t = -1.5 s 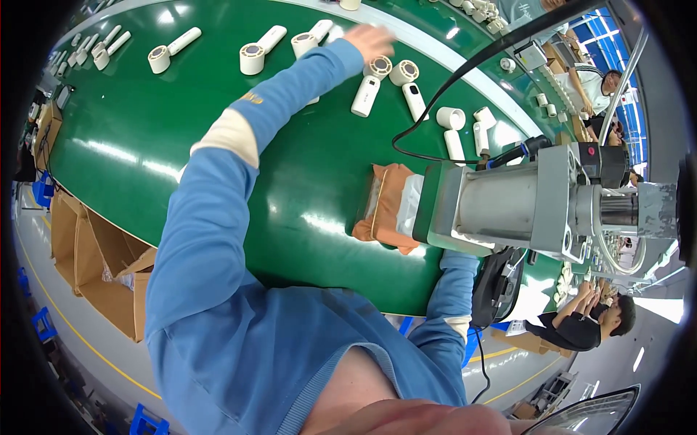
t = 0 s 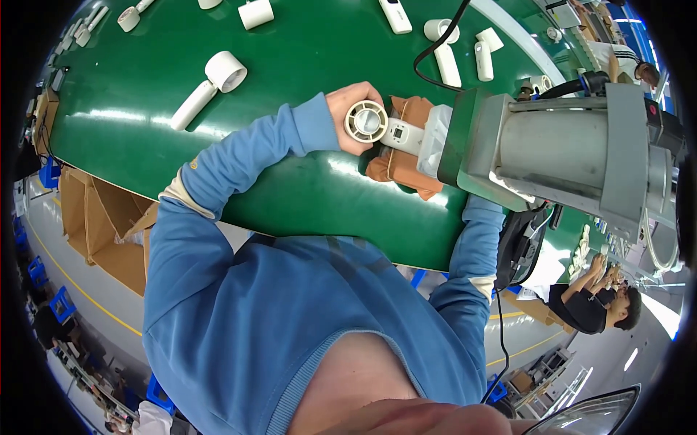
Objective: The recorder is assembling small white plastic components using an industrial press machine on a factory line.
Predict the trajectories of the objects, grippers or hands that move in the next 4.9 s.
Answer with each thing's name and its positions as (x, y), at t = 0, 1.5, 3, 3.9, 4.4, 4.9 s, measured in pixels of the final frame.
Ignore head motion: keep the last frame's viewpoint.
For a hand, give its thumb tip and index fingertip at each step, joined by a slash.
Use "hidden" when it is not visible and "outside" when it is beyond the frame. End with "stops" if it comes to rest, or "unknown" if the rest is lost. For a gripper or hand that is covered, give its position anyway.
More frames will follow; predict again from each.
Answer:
white handheld fan: (384, 128) outside outside stops
white handheld fan: (444, 50) (444, 50) (305, 32) (387, 139) (378, 83) outside
white handheld fan: (486, 52) (486, 52) (486, 52) (486, 52) (486, 52) outside
left hand: (365, 144)/(377, 110) (315, 13)/outside (294, 47)/(295, 9) (361, 140)/(376, 110) (360, 96)/(373, 65) outside
right hand: (516, 153)/(501, 128) (482, 141)/(492, 141) (475, 139)/(492, 130) (518, 154)/(508, 129) (515, 162)/(506, 135) (475, 160)/(489, 150)

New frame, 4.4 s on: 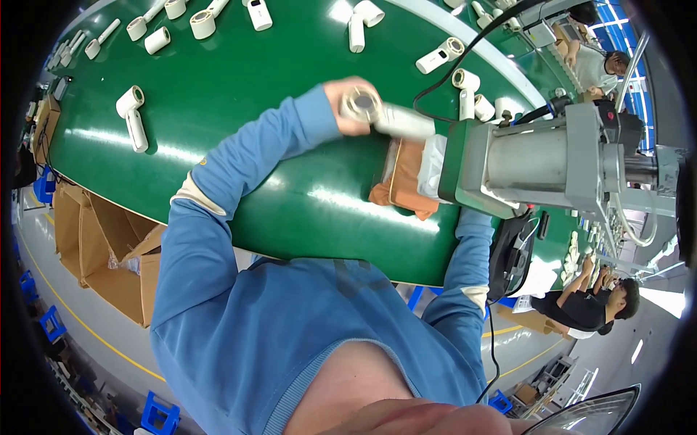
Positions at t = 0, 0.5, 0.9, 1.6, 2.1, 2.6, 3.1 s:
white handheld fan: (384, 113) (296, 2) stops
white handheld fan: (360, 25) (343, 18) (333, 48) (345, 120) (349, 139) (393, 159) (385, 117)
left hand: (360, 123)/(371, 93) (334, 24)/(339, 9) (334, 24)/(341, 14) (348, 148)/(338, 101) (322, 153)/(328, 116) (369, 167)/(387, 139) (362, 125)/(370, 97)
right hand: (503, 176)/(494, 151) (465, 177)/(478, 167) (484, 179)/(476, 162) (501, 152)/(483, 130) (515, 156)/(498, 127) (514, 164)/(497, 136) (502, 180)/(488, 159)

